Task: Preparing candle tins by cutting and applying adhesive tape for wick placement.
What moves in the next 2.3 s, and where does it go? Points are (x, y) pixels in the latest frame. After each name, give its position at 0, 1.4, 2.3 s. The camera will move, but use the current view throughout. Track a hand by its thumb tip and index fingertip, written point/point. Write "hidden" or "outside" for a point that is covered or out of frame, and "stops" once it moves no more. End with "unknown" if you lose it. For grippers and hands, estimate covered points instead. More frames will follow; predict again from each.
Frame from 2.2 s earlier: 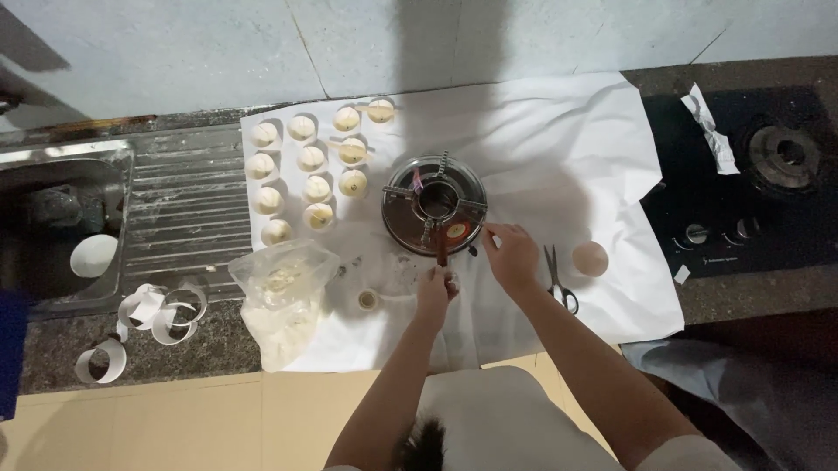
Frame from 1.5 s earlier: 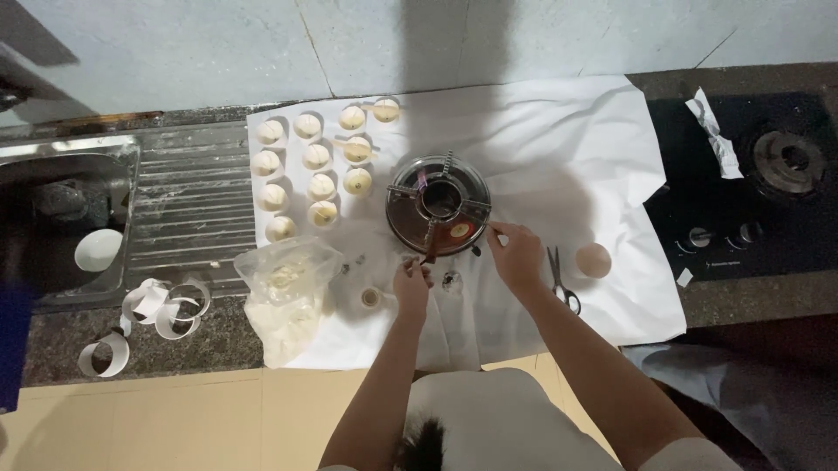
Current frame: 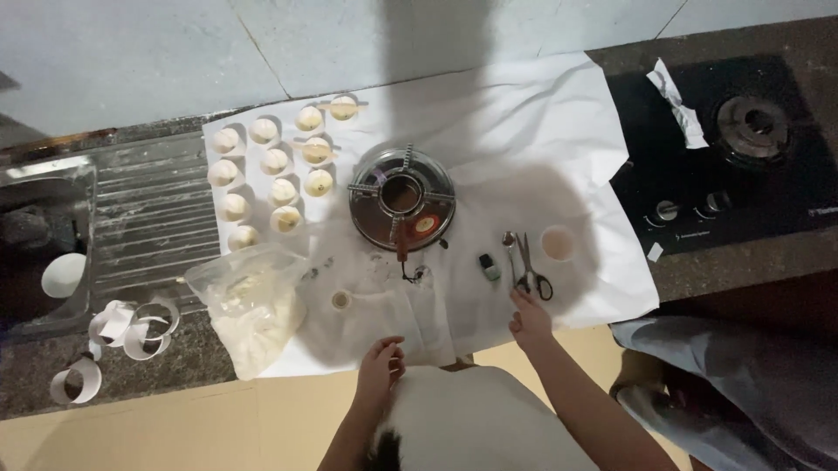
small dark glass bottle: (491, 272) (454, 365) (430, 370)
small black bottle cap: (486, 260) (471, 353) (435, 368)
left hand: (394, 347)/(403, 342) (466, 383)/(470, 358) (429, 383)/(425, 377)
right hand: (515, 294)/(517, 288) (455, 370)/(456, 366) (433, 379)/(418, 362)

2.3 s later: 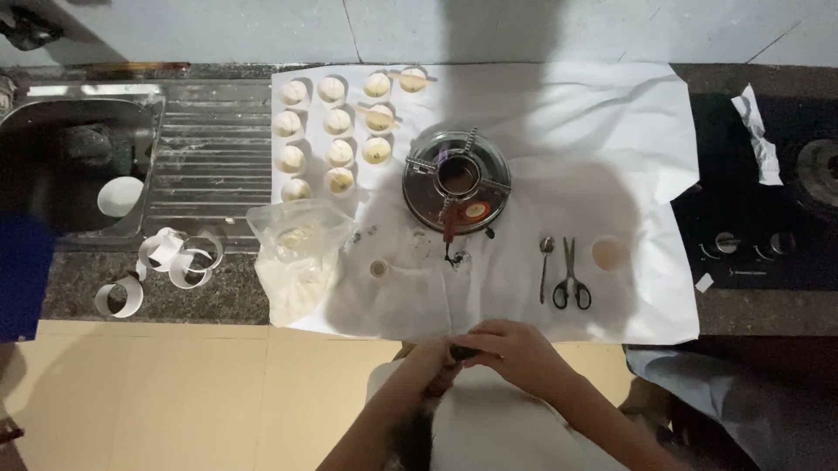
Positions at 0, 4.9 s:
small dark glass bottle: (453, 353) (524, 208)
small black bottle cap: (465, 351) (516, 273)
right hand: (465, 360)/(453, 340) (534, 210)/(527, 219)

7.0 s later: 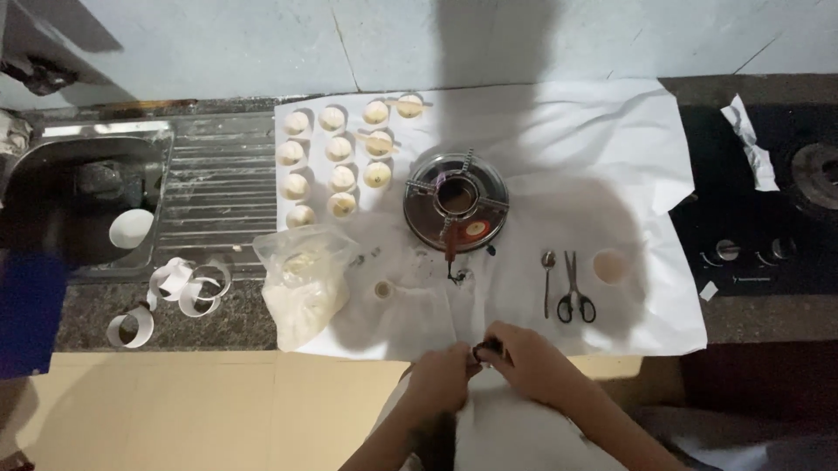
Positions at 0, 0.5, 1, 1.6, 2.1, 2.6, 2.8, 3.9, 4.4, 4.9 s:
small dark glass bottle: (473, 357) (473, 362) (514, 324) (529, 281) stops
small black bottle cap: (483, 351) (484, 356) (504, 334) (529, 295) stops
black-handled scissors: (574, 292) (574, 292) (574, 292) (574, 292) (577, 288) (598, 282) (597, 261) (612, 429) (588, 428) (574, 442)
white paper cup: (609, 267) (609, 267) (609, 267) (609, 267) (609, 267) (609, 267) (609, 267) (500, 324) (503, 333) (491, 358)
left hand: (477, 368)/(463, 363) (479, 373)/(465, 375) (468, 369)/(463, 344) (439, 379)/(443, 379) (443, 368)/(456, 371) (443, 370)/(457, 375) (447, 371)/(464, 375) (452, 307)/(487, 292) (442, 321)/(479, 310) (433, 344)/(467, 333)
right hand: (482, 352)/(492, 355) (487, 352)/(497, 365) (502, 319)/(517, 331) (533, 289)/(543, 297) (565, 312)/(582, 306) (580, 300)/(604, 292) (599, 274)/(599, 264) outside/(601, 456) outside/(600, 459) outside/(599, 466)

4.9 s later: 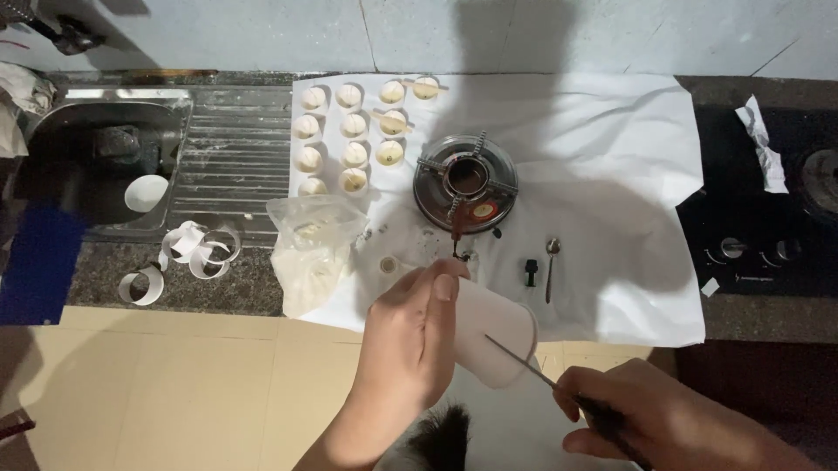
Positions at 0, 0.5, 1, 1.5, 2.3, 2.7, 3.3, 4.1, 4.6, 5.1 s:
black-handled scissors: (566, 394) (542, 382) (537, 379) (510, 377) (498, 355) (491, 349) (485, 341) (492, 348) (501, 348) (497, 354)
white paper cup: (490, 331) (476, 314) (468, 326) (451, 307) (442, 294) (448, 297) (446, 281) (456, 286) (465, 290) (455, 291)
left hand: (438, 281)/(470, 284) (437, 292)/(449, 265) (437, 294)/(451, 282) (410, 310)/(417, 271) (411, 286)/(400, 273) (421, 296)/(404, 279) (400, 283)/(404, 259) (423, 288)/(429, 269) (419, 279)/(427, 267) (434, 305)/(433, 296)
right hand: (561, 437)/(589, 427) (533, 423)/(560, 422) (533, 429)/(555, 402) (501, 418)/(522, 410) (482, 401)/(500, 383) (478, 392)/(497, 381) (470, 385)/(490, 376) (484, 387)/(492, 381) (492, 383)/(500, 379) (483, 394)/(507, 387)

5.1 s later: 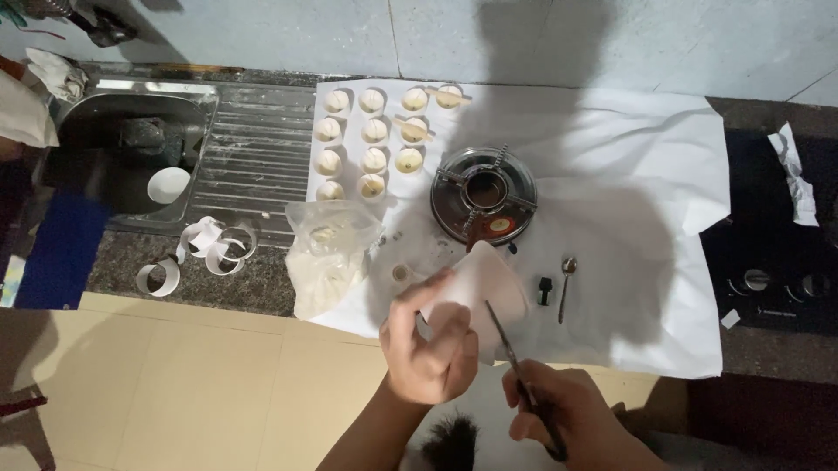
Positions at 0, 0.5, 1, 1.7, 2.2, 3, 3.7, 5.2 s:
black-handled scissors: (519, 373) (522, 371) (522, 376) (517, 371) (515, 369) (456, 308) (532, 339) (609, 291)
white paper cup: (473, 301) (471, 301) (452, 309) (448, 313) (443, 301) (427, 293) (407, 281) (522, 345)
white paper cup rim ring: hidden hidden hidden (503, 280) (490, 267) (462, 295) (453, 304) (439, 315)
left hand: (461, 321)/(462, 312) (461, 318)/(461, 311) (452, 322)/(443, 282) (468, 311)/(460, 290) (455, 313)/(458, 293) (443, 292)/(438, 287) (407, 285)/(397, 282) (429, 333)/(425, 329)
right hand: (501, 411)/(525, 406) (519, 374)/(518, 403) (497, 421)/(526, 401) (499, 411)/(528, 405) (518, 401)/(517, 408) (454, 305)/(465, 336) (516, 332)/(523, 325) (507, 359)/(521, 333)

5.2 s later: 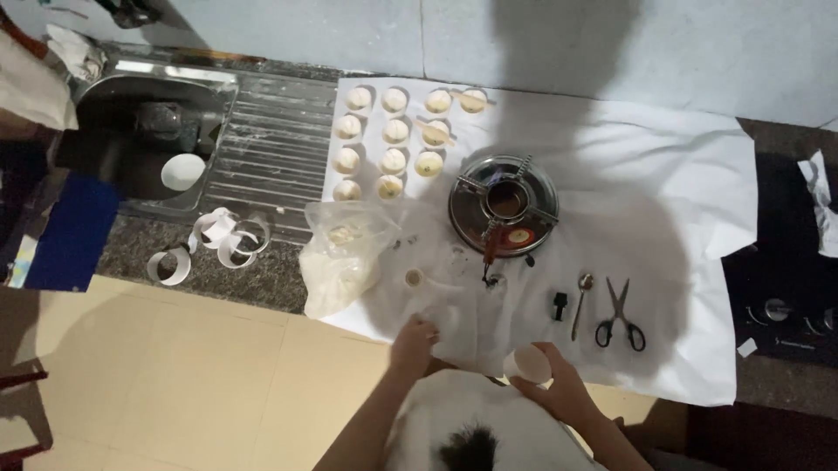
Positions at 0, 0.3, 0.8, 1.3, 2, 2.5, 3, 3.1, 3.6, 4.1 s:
white paper cup: (528, 365) (531, 368) (529, 362) (489, 317) stops
white paper cup rim ring: (443, 323) (292, 317) (271, 232) (284, 227) stops
candle wick with metal tab: hidden hidden hidden hidden hidden (415, 244) (391, 268) (390, 268) (476, 333) (506, 356)
left hand: (431, 341)/(427, 337) (297, 331)/(299, 326) (266, 270)/(247, 258) (379, 322)/(372, 320) (403, 265)/(407, 270) (410, 259)/(415, 254) (395, 275)/(395, 271) (393, 278)/(392, 273) (473, 350)/(465, 329) (416, 288)/(411, 279)
right hand: (511, 377)/(526, 350) (515, 377)/(528, 355) (513, 373)/(528, 348) (476, 337)/(502, 306) (504, 379)/(534, 349) (508, 377)/(530, 352) (486, 349)/(483, 352) (482, 344)/(479, 350) (485, 327)/(473, 328) (515, 348)/(504, 353)

